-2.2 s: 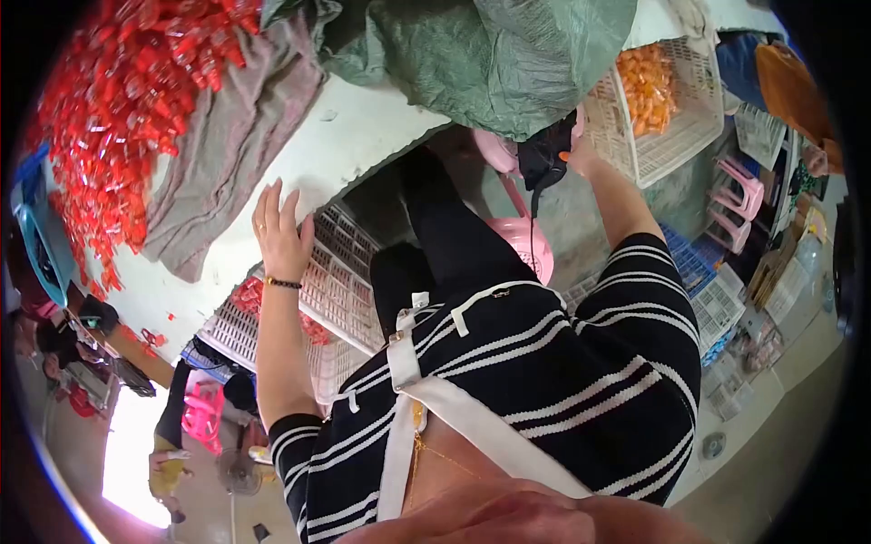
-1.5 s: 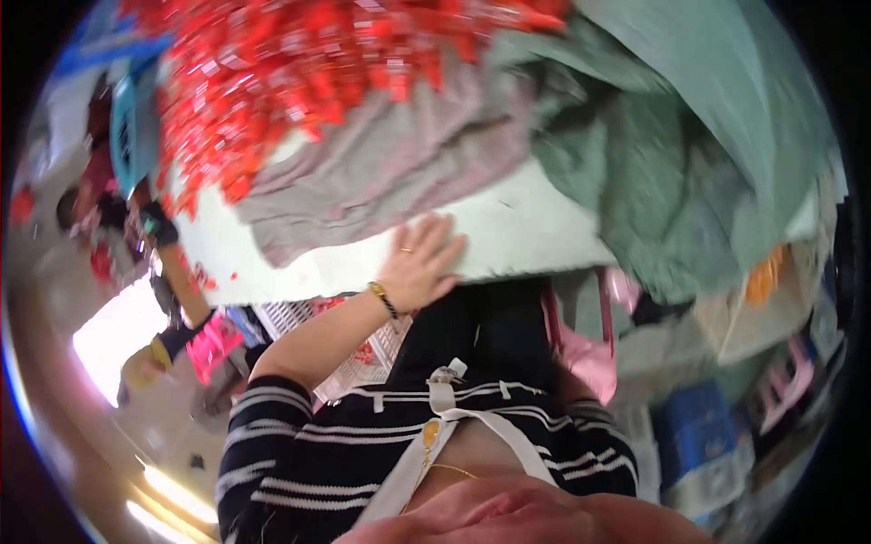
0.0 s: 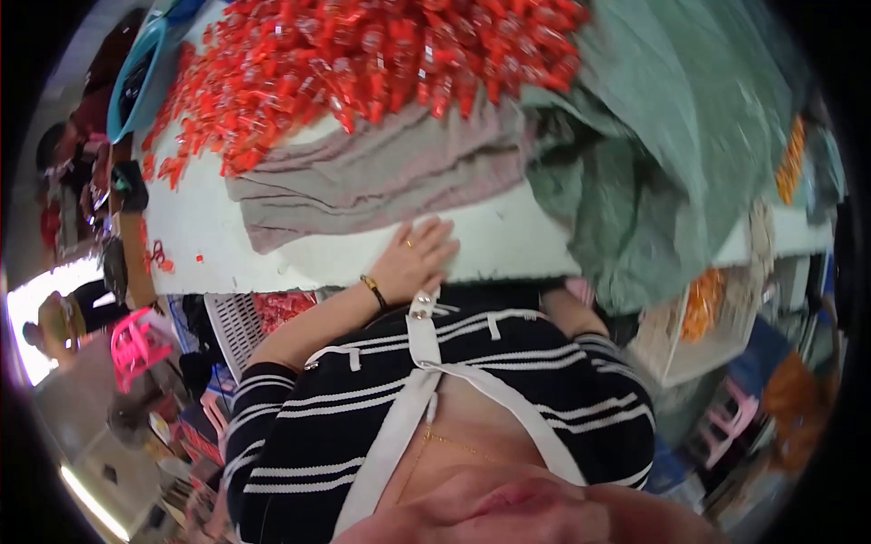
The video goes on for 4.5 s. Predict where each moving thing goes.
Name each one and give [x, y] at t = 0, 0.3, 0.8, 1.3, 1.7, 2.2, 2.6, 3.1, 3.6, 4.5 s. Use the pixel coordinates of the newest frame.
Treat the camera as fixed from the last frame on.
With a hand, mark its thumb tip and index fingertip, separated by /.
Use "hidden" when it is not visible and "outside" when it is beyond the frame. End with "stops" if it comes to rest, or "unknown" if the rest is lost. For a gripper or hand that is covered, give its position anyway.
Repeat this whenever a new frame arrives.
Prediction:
green plastic bag: [653, 150] [653, 150] [653, 150] [672, 127] [664, 114] [620, 237] stops
small red bottle: hidden hidden hidden hidden hidden [382, 93] [375, 172] [430, 186] [417, 203] [420, 220]
clear plastic cap: hidden hidden hidden hidden hidden hidden [561, 150] [464, 167] [446, 198] hidden
left hand: [439, 278]/[454, 248] [403, 295]/[400, 286] [361, 289]/[354, 288] [376, 341]/[373, 339] [340, 165]/[332, 146] [385, 111]/[371, 87] [390, 172]/[373, 151] [419, 173]/[421, 180] [400, 181]/[410, 186] [414, 217]/[409, 206]
right hand: [511, 213]/[517, 196] [528, 247]/[538, 229] [521, 326]/[531, 324] [633, 142]/[639, 134] [635, 114]/[662, 97] [578, 145]/[594, 131] [551, 146]/[563, 124] [480, 161]/[467, 146] [443, 206]/[438, 180] [437, 218]/[431, 207]

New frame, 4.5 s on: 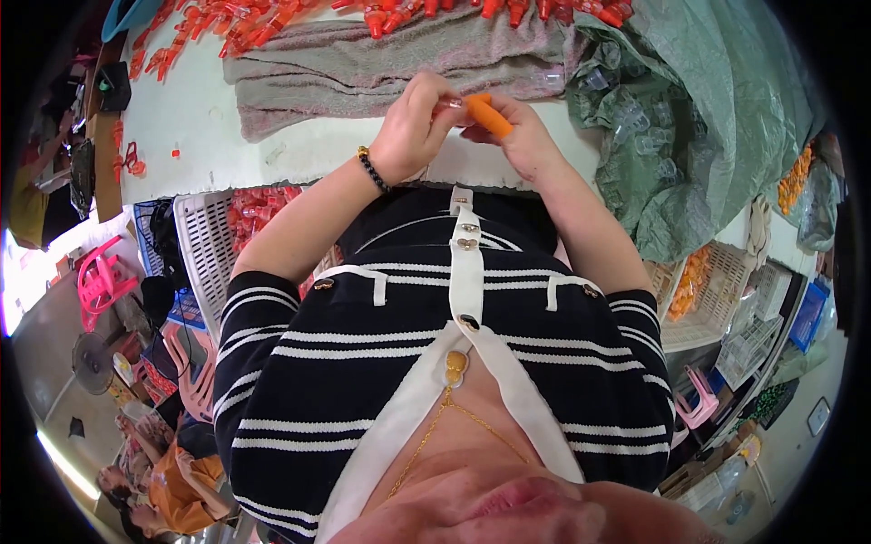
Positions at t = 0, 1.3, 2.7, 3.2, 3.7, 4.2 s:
small red bottle: [456, 109] [429, 117] hidden hidden hidden hidden
small red bottle: hidden hidden [498, 11] [509, 42] [458, 66] [484, 78]
small red bottle: hidden hidden hidden [422, 15] [448, 98] [467, 118]
left hand: [452, 102]/[449, 89] [438, 53]/[449, 62] [386, 17]/[372, 9] [431, 10]/outside [446, 56]/[466, 73] [473, 61]/[479, 76]
right hand: [476, 110]/[466, 101] [477, 91]/[481, 60] [500, 19]/[492, 4] [519, 62]/[525, 46] [597, 86]/[611, 76] [514, 98]/[530, 82]

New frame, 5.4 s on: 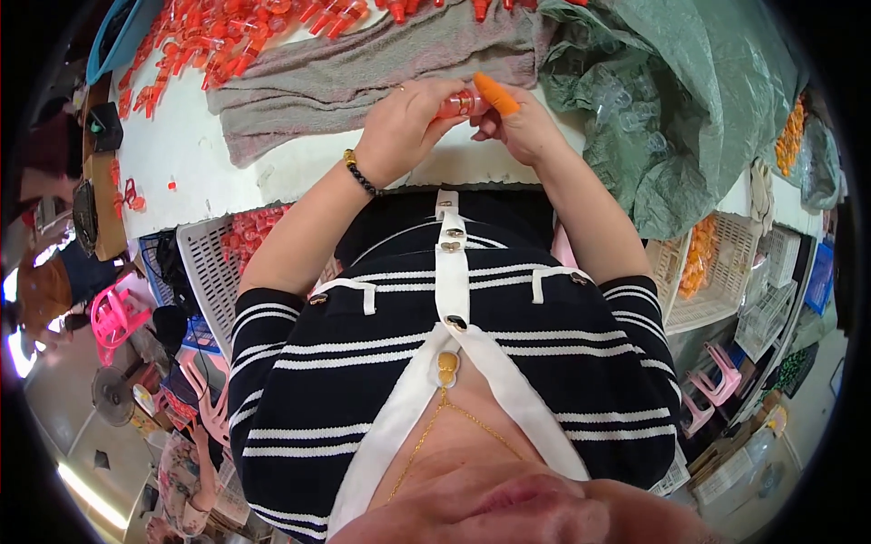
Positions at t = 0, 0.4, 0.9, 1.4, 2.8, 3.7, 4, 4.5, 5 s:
grey towel: [367, 79] [367, 79] [367, 79] [367, 79] [367, 79] [331, 76] [326, 36] [288, 102] [135, 166]
small red bottle: [460, 105] [460, 95] [466, 91] [412, 65] [411, 58] hidden hidden hidden hidden
small red bottle: hidden [451, 131] [454, 131] [412, 91] [437, 87] hidden hidden hidden hidden
clear plastic cap: [471, 103] [471, 94] [486, 91] [425, 55] [434, 48] hidden hidden hidden hidden
left hand: [457, 107]/[458, 79] [463, 110]/[461, 84] [449, 91]/[454, 85] [388, 67]/[416, 71] [407, 62]/[396, 56] [271, 193]/[231, 184] [378, 106]/[315, 59] [316, 76]/[297, 55] [95, 161]/[91, 162]
right hand: [479, 94]/[464, 95] [488, 80]/[473, 92] [474, 101]/[470, 74] [587, 57]/[593, 48] [431, 105]/[435, 79] [471, 34]/[469, 26] outside [449, 118]/[440, 88] [449, 133]/[436, 102]

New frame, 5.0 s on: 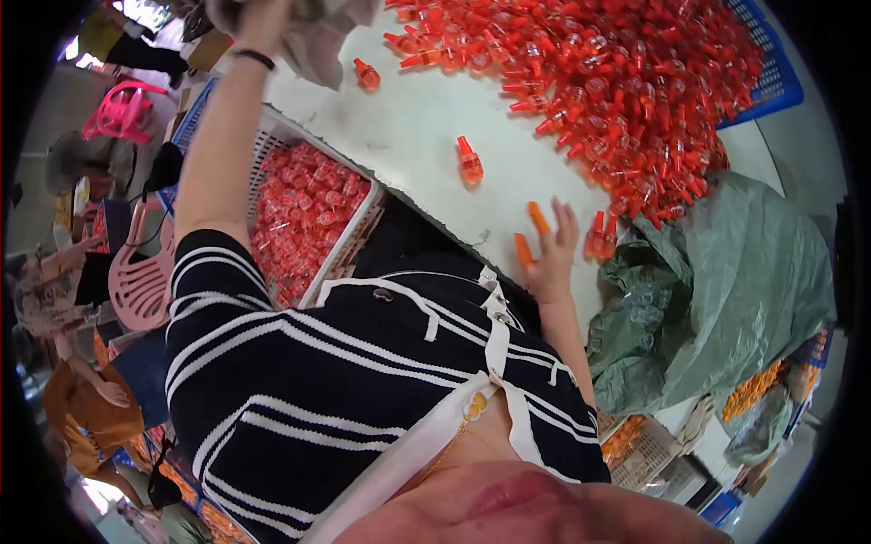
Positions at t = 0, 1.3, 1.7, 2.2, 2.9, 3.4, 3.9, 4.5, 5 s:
grey towel: [310, 30] [312, 62] stops
small red bottle: [470, 162] [485, 151] [459, 152] [486, 182] [495, 167] [506, 147] [520, 178] [507, 160] [485, 168]
small red bottle: [366, 75] [491, 160] [461, 158] hidden hidden [504, 166] hidden hidden hidden
left hand: outside [471, 136]/[474, 130] [460, 144]/[463, 144] [490, 158]/[477, 160] [500, 154]/[478, 151] [463, 145]/[457, 149] unknown
right hand: [524, 236]/[537, 209] [489, 171]/[496, 144] [483, 176]/[494, 143] [494, 156]/[495, 152] [505, 153]/[502, 148] [516, 149]/[506, 147] [493, 149]/[482, 144] [499, 150]/[489, 146] [499, 160]/[496, 150]

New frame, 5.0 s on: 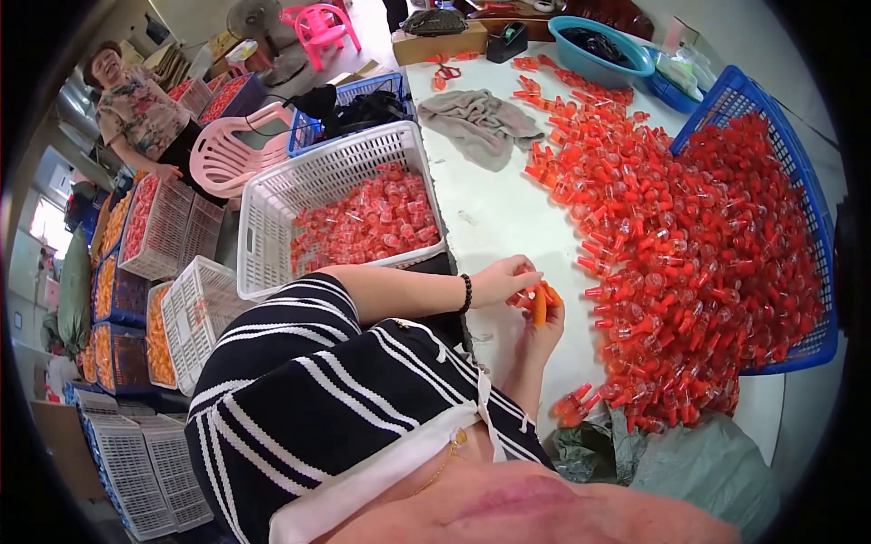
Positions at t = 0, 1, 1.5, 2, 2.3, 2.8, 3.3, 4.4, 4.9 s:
left hand: [539, 278]/[535, 282] [527, 271]/[524, 277] [526, 268]/[528, 272] [528, 269]/[528, 271] [531, 265]/[531, 271] [533, 251]/[530, 266] [533, 264]/[533, 272] [527, 261]/[525, 273] [520, 261]/[521, 269]
right hand: [546, 296]/[549, 288] [533, 293]/[537, 282] [540, 293]/[542, 284] [540, 292]/[542, 284] [537, 290]/[539, 283] [534, 289]/[537, 282] [541, 292]/[542, 285] [533, 291]/[534, 286] [525, 295]/[535, 289]

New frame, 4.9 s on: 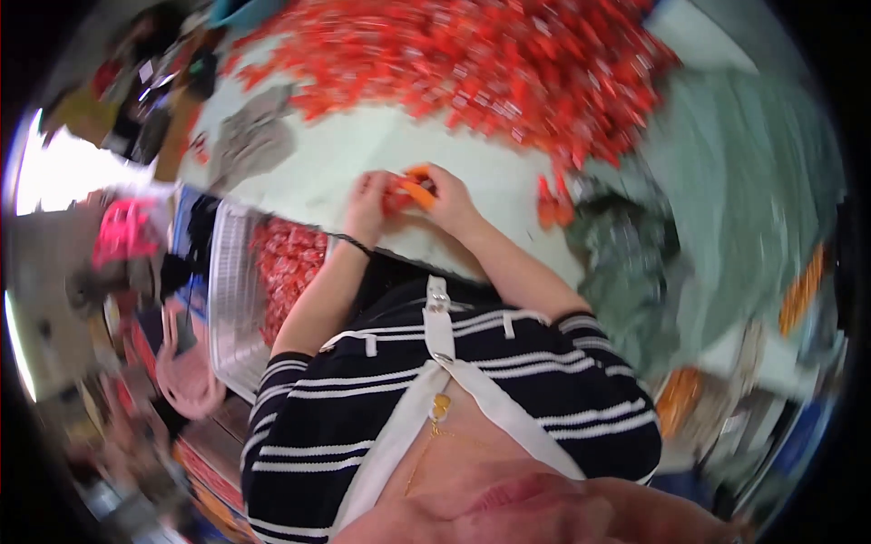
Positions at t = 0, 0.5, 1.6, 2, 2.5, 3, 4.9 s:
small red bottle: [397, 188] [386, 174] [427, 202] [439, 217] [431, 202] [422, 207] [430, 195]
small red bottle: [395, 203] [381, 192] [425, 217] [439, 231] [417, 225] [416, 240] [432, 210]
clear plastic cap: hidden hidden hidden hidden [471, 174] [445, 201] [441, 186]
left hand: [379, 174]/[388, 177] [368, 162]/[381, 171] [416, 185]/[424, 195] [425, 194]/[433, 207] [408, 189]/[420, 202] [399, 190]/[421, 204] [417, 184]/[430, 192]
right hand: [410, 189]/[411, 176] [625, 201]/[634, 194] [450, 180]/[448, 160] [456, 180]/[458, 162] [455, 179]/[460, 158] [438, 217]/[431, 189] [640, 213]/[658, 206]

